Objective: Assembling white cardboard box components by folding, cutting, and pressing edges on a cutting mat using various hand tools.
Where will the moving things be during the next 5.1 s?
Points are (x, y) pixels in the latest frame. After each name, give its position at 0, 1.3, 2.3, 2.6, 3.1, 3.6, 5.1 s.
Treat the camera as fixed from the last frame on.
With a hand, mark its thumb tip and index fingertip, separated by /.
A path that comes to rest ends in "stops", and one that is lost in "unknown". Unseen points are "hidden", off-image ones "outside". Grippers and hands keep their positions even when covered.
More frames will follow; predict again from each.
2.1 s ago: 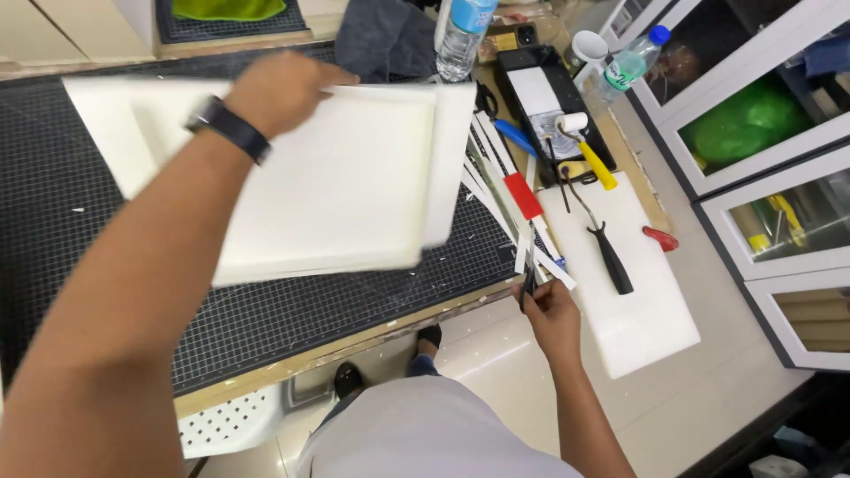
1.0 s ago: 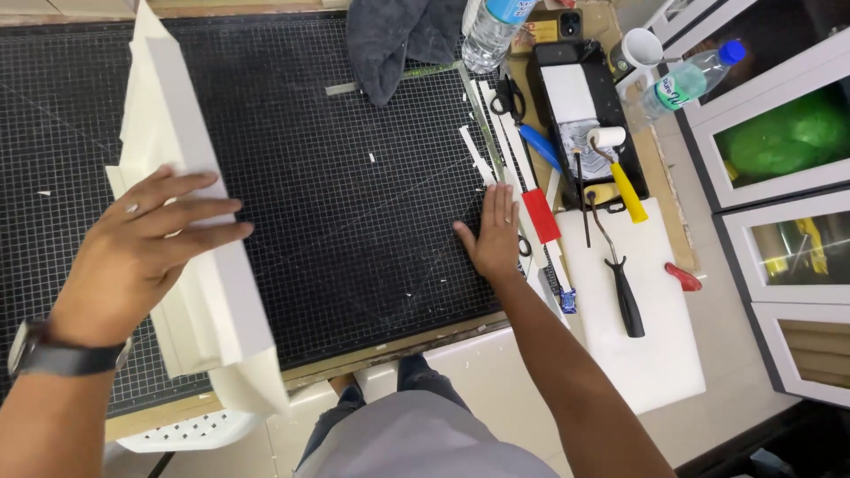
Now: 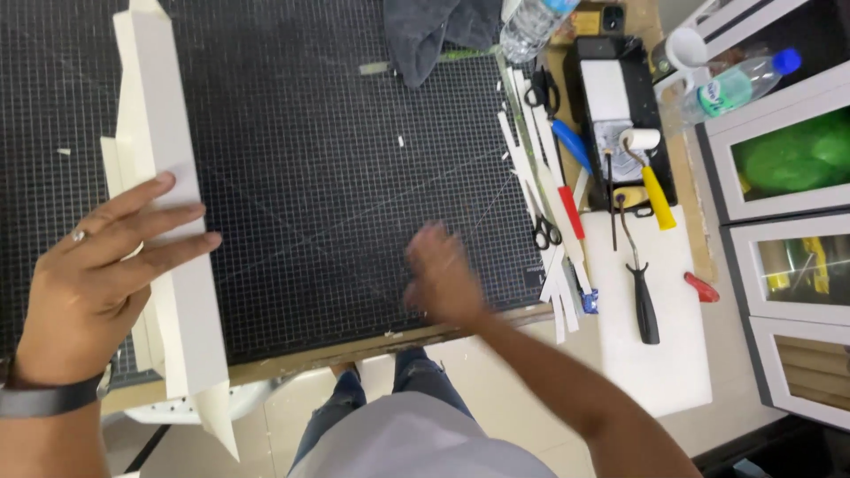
white cardboard box tray: (162, 219) (244, 218) (329, 231) (347, 231) (345, 216) (356, 215) (354, 213)
yellow-handled glue roller: (649, 177) (649, 177) (649, 177) (649, 177) (649, 177) (651, 169) (664, 165)
left hand: (147, 236)/(212, 239) (339, 221)/(355, 230) (434, 223)/(421, 183) (455, 203)/(443, 162) (452, 203)/(442, 160) (457, 197)/(443, 156) (456, 195)/(442, 153)
right hand: (415, 300)/(418, 238) (399, 372)/(395, 331) (421, 277)/(430, 262) (457, 262)/(460, 257) (559, 251)/(559, 246) (653, 209)/(668, 186) (678, 172)/(676, 162)

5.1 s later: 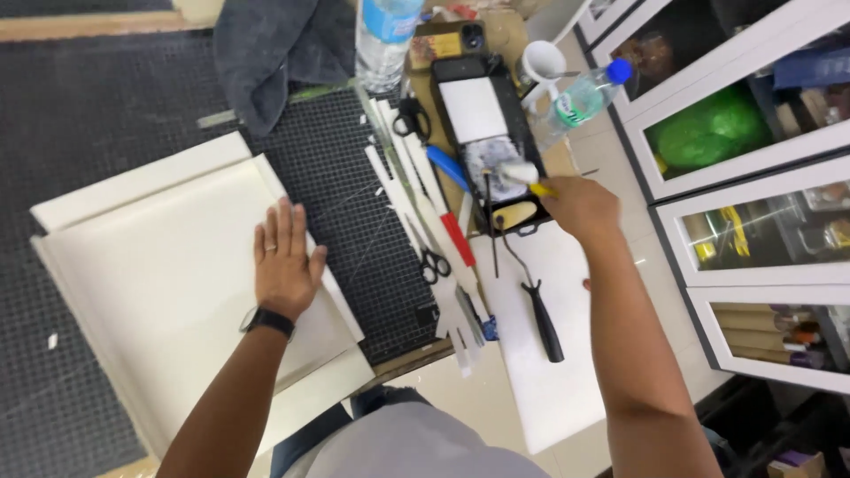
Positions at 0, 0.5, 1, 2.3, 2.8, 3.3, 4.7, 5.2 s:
white cardboard box tray: (197, 292) (205, 302) (196, 307) (198, 310) (192, 310) (180, 304) (171, 305) (169, 308)
yellow-handled glue roller: (535, 187) (425, 235) (313, 277) (271, 201) (278, 211) (300, 248) (358, 386) (380, 398)
left hand: (323, 249)/(300, 208) (308, 239)/(297, 204) (219, 110)/(262, 121) (199, 103)/(244, 113) (188, 102)/(235, 110) (184, 108)/(241, 109) (322, 225)/(336, 213) (332, 261)/(359, 242)
right hand: (545, 195)/(546, 183) (436, 282)/(436, 270) (319, 309)/(313, 283) (268, 229)/(264, 199) (272, 241)/(270, 211) (303, 278)/(294, 249) (359, 430)/(354, 398) (383, 445)/(384, 406)

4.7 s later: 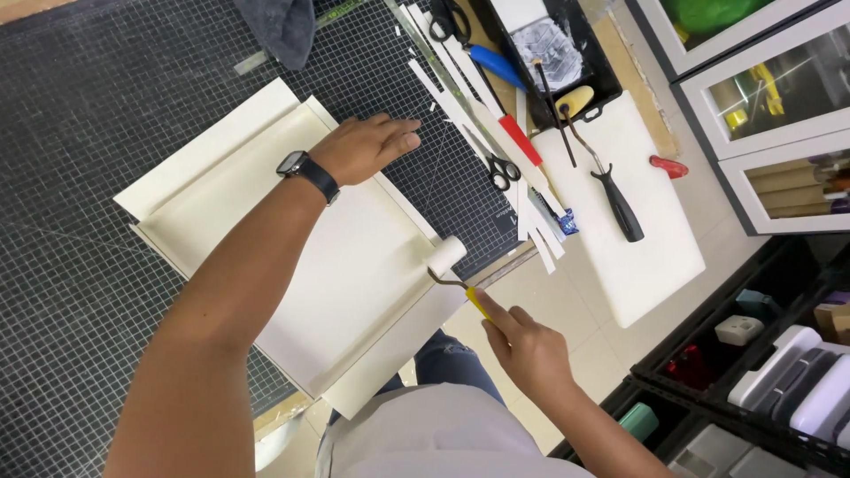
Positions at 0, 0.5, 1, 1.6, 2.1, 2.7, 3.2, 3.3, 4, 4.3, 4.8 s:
white cardboard box tray: (292, 246) (296, 247) (297, 247) (294, 246) (298, 243) (276, 268) (278, 271) stops
yellow-handled glue roller: (470, 291) (492, 297) (502, 284) (510, 278) (596, 105) (586, 89) stops
white bone folder: (513, 154) (513, 154) (513, 154) (513, 154) (513, 154) (513, 154) (497, 135) (495, 133) (397, 177) (375, 138) (391, 196)
left hand: (421, 132)/(416, 125) (445, 165)/(448, 149) (460, 170)/(446, 164) (448, 169)/(444, 160) (421, 326)/(416, 278) (364, 368)/(333, 318) (391, 182)/(316, 157) (378, 193)/(314, 157) (378, 204)/(334, 178) (378, 205)/(339, 179) (402, 287)/(360, 257)
right hand: (491, 324)/(478, 298) (518, 332)/(510, 298) (527, 318)/(518, 294) (527, 311)/(519, 286) (602, 135)/(610, 108) (595, 104)/(604, 77) (506, 145)/(512, 128) (499, 146)/(507, 128) (416, 180)/(394, 164) (398, 143)/(372, 126) (412, 202)/(383, 183)

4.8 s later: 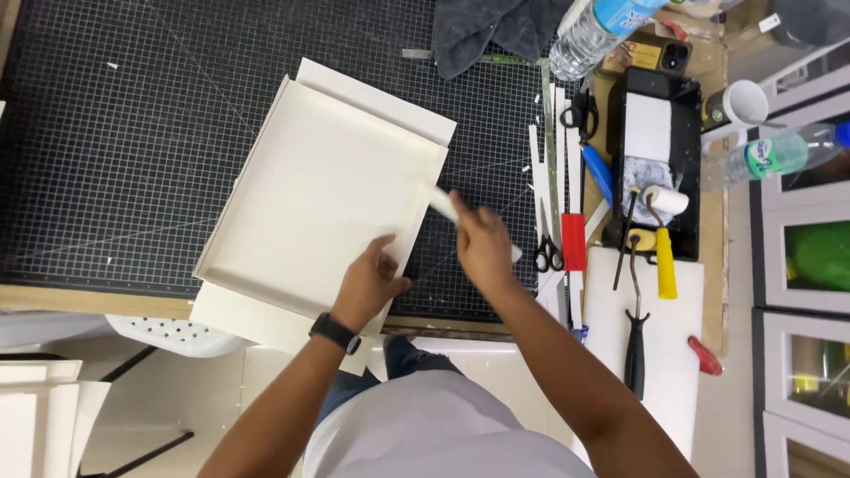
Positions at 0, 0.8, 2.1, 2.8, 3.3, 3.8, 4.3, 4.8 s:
white cardboard box tray: (325, 206) (322, 204) (322, 204) (325, 209) (325, 210) (317, 205) (295, 193) (291, 192)
white bone folder: (450, 210) (425, 309) (434, 317) (449, 175) (432, 119) (446, 124) (549, 215) (561, 247)
left hand: (407, 284)/(393, 239) (409, 278)/(397, 231) (423, 253)/(406, 213) (425, 175)/(403, 139) (424, 177)/(405, 146) (421, 189)/(407, 148) (348, 278)/(386, 256) (380, 283)/(380, 278)
right hand: (463, 225)/(451, 194) (434, 322)/(428, 302) (425, 346)/(445, 320) (451, 187)/(450, 181) (437, 132)/(438, 121) (449, 133)/(444, 122) (549, 240)/(564, 221) (409, 221)/(411, 210)

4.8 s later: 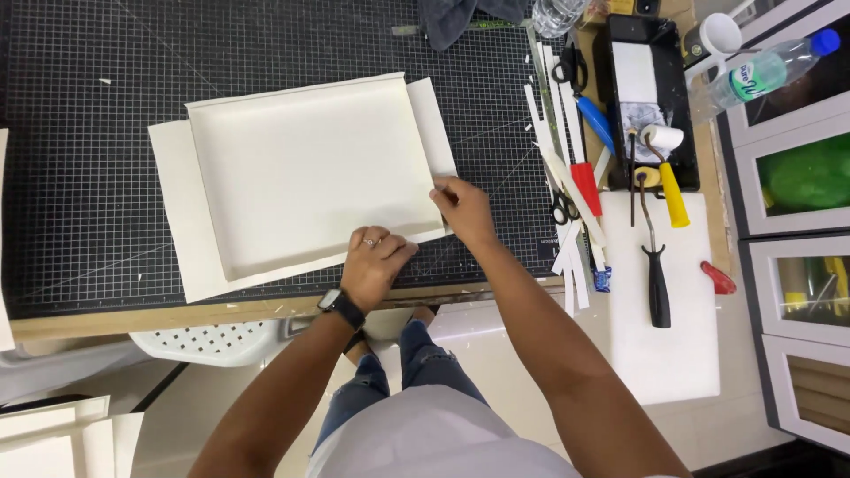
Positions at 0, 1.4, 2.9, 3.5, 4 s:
white cardboard box tray: (312, 179) (336, 172) (330, 179) stops
left hand: (413, 255)/(413, 250) (398, 264)/(394, 256) (320, 266)/(314, 261) (292, 267)/(288, 260) (274, 265)/(270, 253)
right hand: (429, 191)/(429, 181) (442, 252)/(436, 251) (356, 264)/(350, 259) (307, 270)/(301, 259) (276, 264)/(276, 263)

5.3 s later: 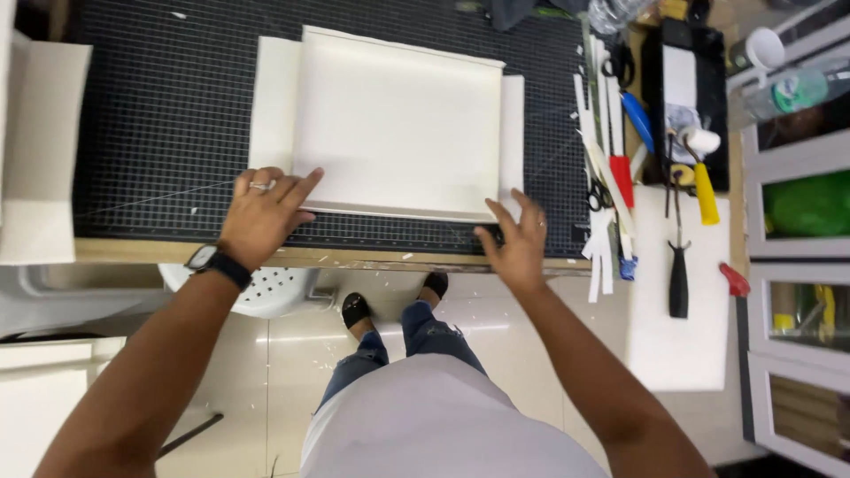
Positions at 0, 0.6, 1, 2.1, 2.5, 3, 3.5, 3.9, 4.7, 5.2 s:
white cardboard box tray: (396, 129) (403, 130) (398, 121) (415, 128) (415, 131) (398, 139) (353, 175) stops
white bone folder: (610, 186) (610, 186) (600, 168) (441, 237) (467, 232) (498, 231) (521, 206) (512, 207) (510, 200) (528, 197)
left hand: (311, 215)/(320, 173) (335, 232)/(343, 174) (344, 234)/(351, 182) (394, 200)/(400, 179) (408, 228)/(411, 220) (476, 243)/(469, 239) (470, 217)/(483, 209) (469, 216)/(485, 203) (469, 212)/(483, 204) (477, 224)/(485, 209)
right hand: (477, 229)/(487, 200) (510, 204)/(514, 207) (602, 187)/(617, 173) (466, 266)/(443, 231) (485, 255)/(474, 226) (509, 259)/(511, 232) (516, 240)/(532, 211) (509, 236)/(521, 212) (507, 240)/(523, 209) (523, 229)/(537, 203)

